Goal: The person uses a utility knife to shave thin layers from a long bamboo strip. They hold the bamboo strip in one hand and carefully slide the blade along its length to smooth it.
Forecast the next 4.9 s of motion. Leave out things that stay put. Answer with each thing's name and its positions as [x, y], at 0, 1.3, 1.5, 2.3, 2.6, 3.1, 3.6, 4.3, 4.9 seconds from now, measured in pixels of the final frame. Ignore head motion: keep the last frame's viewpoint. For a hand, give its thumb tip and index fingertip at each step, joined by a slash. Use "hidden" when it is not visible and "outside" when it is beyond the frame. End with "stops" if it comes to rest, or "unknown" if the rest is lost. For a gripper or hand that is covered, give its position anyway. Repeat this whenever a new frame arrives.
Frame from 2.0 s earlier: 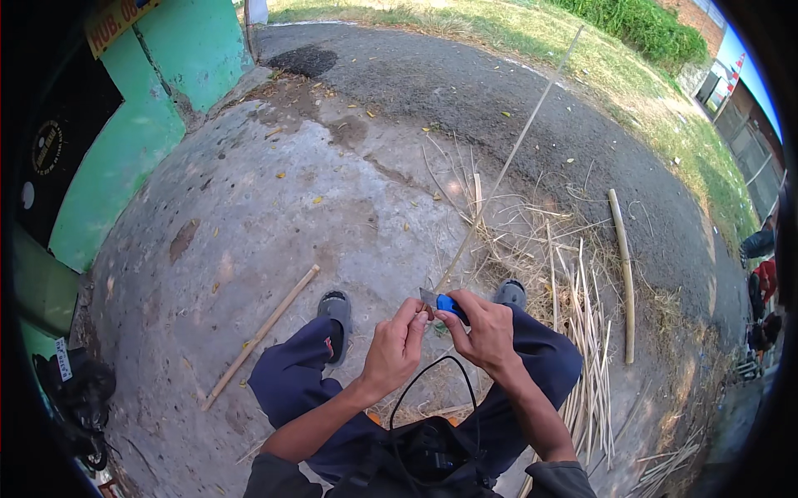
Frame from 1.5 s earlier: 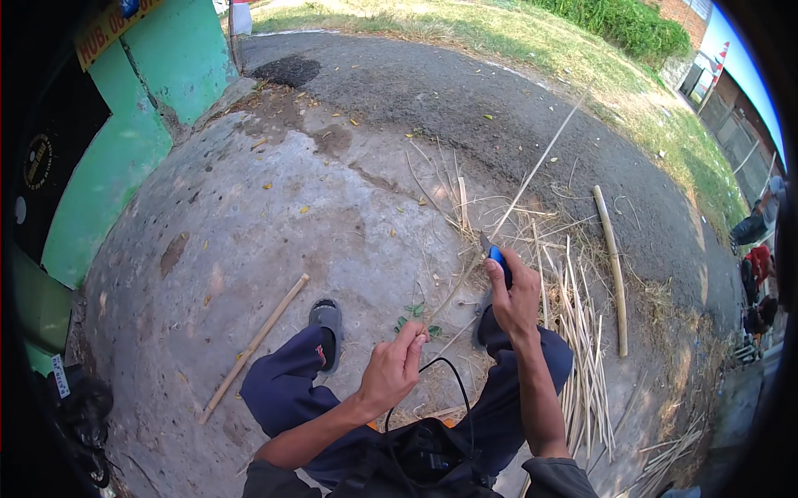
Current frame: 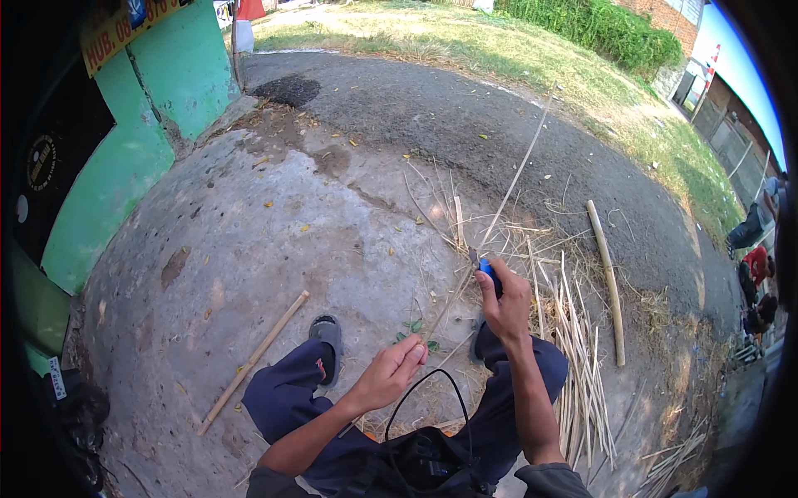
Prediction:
blue utility knife: [487, 270] [582, 224] [570, 207] [536, 212] [524, 220] [533, 208] [510, 208] [556, 234] [552, 237]
long thin bamboo strip: [495, 220] [429, 301] [419, 291] [392, 287] [385, 287] [393, 285] [372, 296] [301, 266] [500, 247]
left hand: [420, 346]/[420, 362] [269, 386]/[271, 400] [254, 387]/[254, 403] [242, 374]/[239, 390] [230, 375]/[232, 389] [240, 382]/[239, 392] [230, 400]/[228, 414] [259, 298]/[256, 302] [368, 335]/[373, 348]
right hand: [475, 275]/[484, 270] [577, 219]/[583, 218] [564, 202]/[571, 201] [530, 209]/[538, 209] [517, 221]/[522, 224] [526, 204]/[532, 205] [505, 206]/[512, 210] [545, 236]/[546, 239] [531, 222]/[523, 210]

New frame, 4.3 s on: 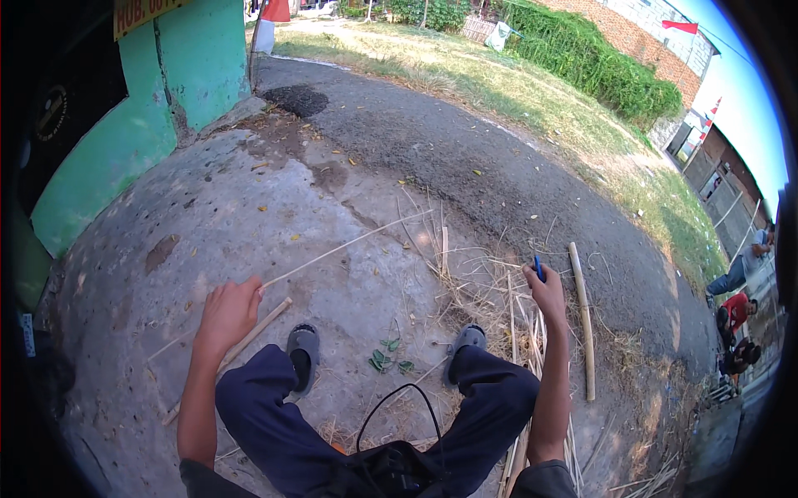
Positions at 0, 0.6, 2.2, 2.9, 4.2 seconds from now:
blue utility knife: [537, 268] [534, 268] [452, 287] [404, 325] [485, 266]
long thin bamboo strip: [299, 268] [487, 271] [457, 240] [447, 209] [483, 228]
left hand: [255, 292]/[250, 296] [359, 339]/[361, 351] [389, 337]/[390, 340] [380, 330]/[386, 338] [394, 347]/[396, 352]
right hand: [527, 269]/[527, 272] [516, 252]/[510, 242] [418, 294]/[422, 287] [393, 335]/[404, 319] [478, 267]/[483, 270]

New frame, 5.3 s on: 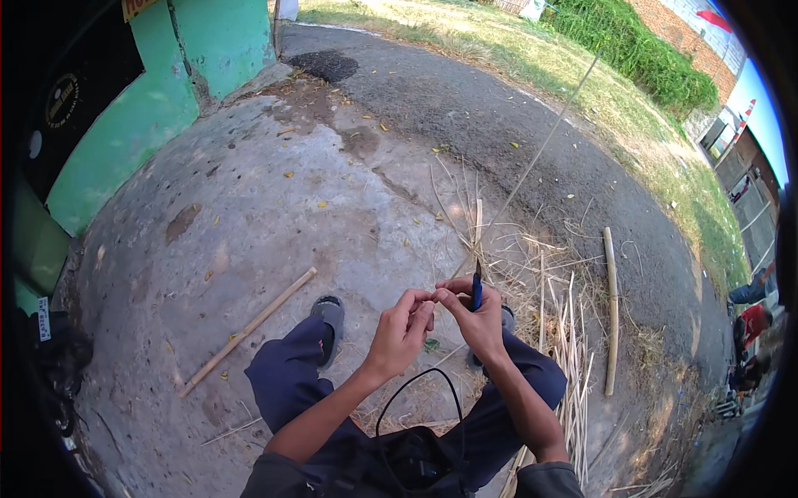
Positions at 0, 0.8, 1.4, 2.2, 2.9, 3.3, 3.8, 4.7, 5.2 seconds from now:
blue utility knife: [476, 290] [480, 279] [537, 262] [581, 247] [513, 284] [503, 277] [573, 277] [451, 313] [454, 304]
long thin bamboo strip: [520, 183] [528, 199] [542, 234] [492, 288] [438, 189] [517, 187] [569, 246] [510, 185] [518, 180]
left hand: [431, 306]/[436, 302] [427, 325]/[430, 328] [424, 342]/[423, 342] [364, 361]/[363, 361] [365, 320]/[372, 325] [433, 295]/[439, 298] [467, 325]/[468, 324] [427, 326]/[434, 324] [426, 321]/[433, 317]
right hand: [441, 295]/[444, 285] [470, 288]/[479, 279] [528, 265]/[535, 261] [576, 248]/[577, 250] [496, 297]/[509, 287] [479, 278]/[471, 260] [553, 260]/[544, 255] [441, 322]/[454, 308] [444, 313]/[458, 302]

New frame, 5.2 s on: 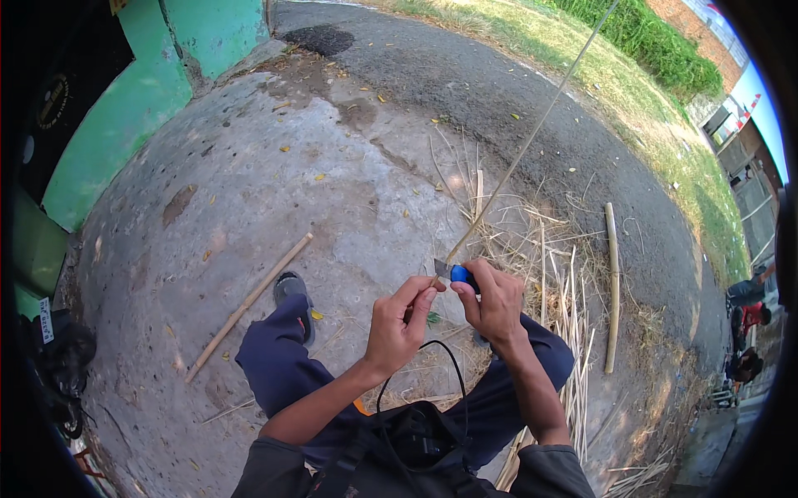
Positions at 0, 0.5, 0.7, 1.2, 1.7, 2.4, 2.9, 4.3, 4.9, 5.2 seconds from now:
blue utility knife: [460, 274] [463, 264] [462, 267] [462, 263] [461, 265] [447, 276] [456, 265] [451, 283] [484, 265] [454, 289]
long thin bamboo strip: [527, 146] [521, 149] [526, 153] [521, 144] [529, 147] [491, 145] [505, 142] [492, 137] [508, 150] [484, 139]
left hand: [431, 291]/[438, 287] [432, 288]/[438, 289] [433, 289]/[438, 290] [434, 289]/[441, 291] [434, 284]/[436, 292] [424, 291]/[431, 300] [429, 288]/[432, 299] [427, 294]/[435, 306] [438, 301]/[443, 318] [424, 291]/[433, 312]
right hand: [449, 283]/[464, 271] [451, 276]/[467, 265] [449, 278]/[465, 267] [452, 272]/[471, 261] [457, 267]/[475, 259] [437, 287]/[455, 275] [444, 276]/[462, 266] [439, 295]/[455, 280] [465, 274]/[480, 262] [442, 300]/[457, 284]

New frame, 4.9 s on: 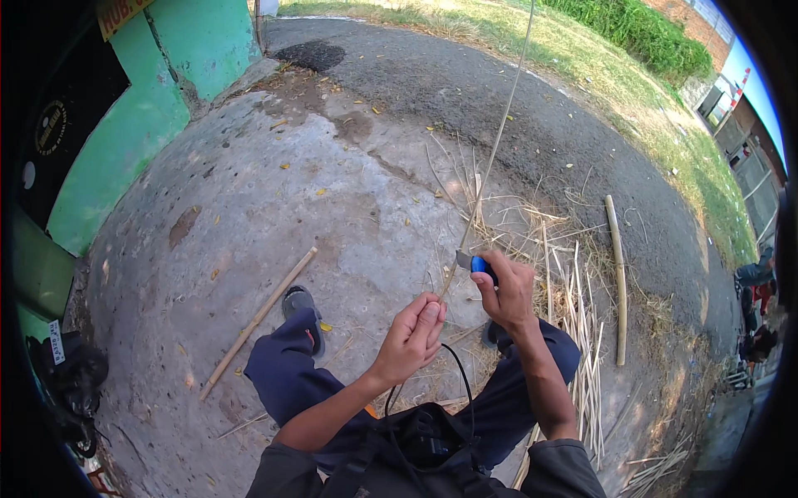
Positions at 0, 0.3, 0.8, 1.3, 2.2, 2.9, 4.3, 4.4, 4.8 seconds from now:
blue utility knife: [480, 265] [453, 291] [453, 284] [451, 284] [451, 290] [500, 239] [500, 248] [496, 258] [505, 258]
long thin bamboo strip: [494, 152] [470, 144] [467, 146] [467, 147] [479, 151] [499, 166] [525, 176] [520, 159] [530, 153]
left hand: [436, 303]/[443, 319] [423, 294]/[433, 314] [426, 296]/[434, 314] [430, 299]/[435, 318] [427, 304]/[431, 318] [440, 320]/[442, 333] [436, 317]/[438, 325] [436, 315]/[439, 324] [438, 311]/[440, 315]
right hand: [462, 275]/[476, 263] [442, 302]/[456, 286] [439, 297]/[456, 281] [449, 284]/[463, 271] [439, 301]/[451, 285] [480, 253]/[492, 249] [491, 251]/[495, 249] [485, 260]/[487, 255] [464, 266]/[465, 262]

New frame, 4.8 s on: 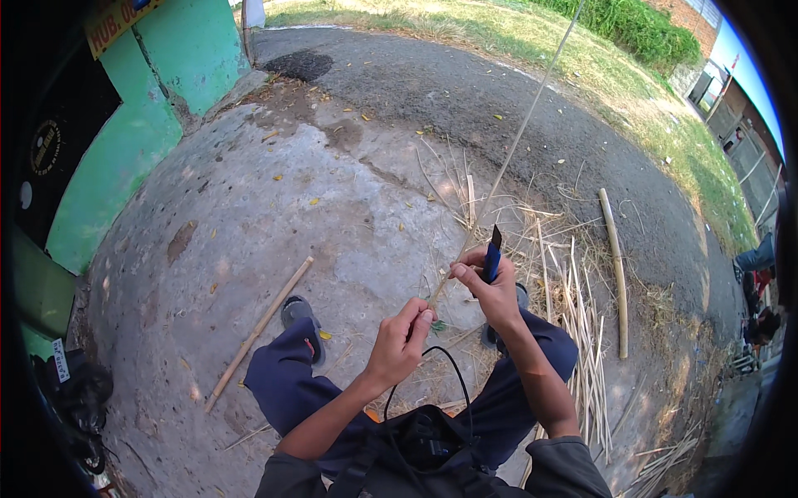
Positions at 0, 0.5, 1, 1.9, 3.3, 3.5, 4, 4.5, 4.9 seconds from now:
blue utility knife: [493, 259] [446, 281] [435, 290] [455, 264] [560, 212] [569, 211] [548, 226] [552, 236] [538, 241]
long thin bamboo strip: [511, 152] [459, 149] [460, 153] [483, 149] [509, 240] [512, 242] [504, 222] [534, 221] [523, 228]
left hand: [428, 314]/[431, 319] [419, 295]/[430, 304] [414, 299]/[417, 306] [416, 309]/[419, 319] [379, 368]/[378, 367] [378, 374]/[376, 371] [385, 346]/[378, 329] [494, 269]/[494, 273] [486, 270]/[480, 275]
right hand: [452, 269]/[453, 265] [438, 289]/[442, 275] [425, 300]/[436, 286] [447, 273]/[461, 262] [555, 210]/[560, 211] [565, 208]/[568, 211] [541, 223]/[549, 222] [540, 241]/[556, 234] [523, 243]/[540, 242]

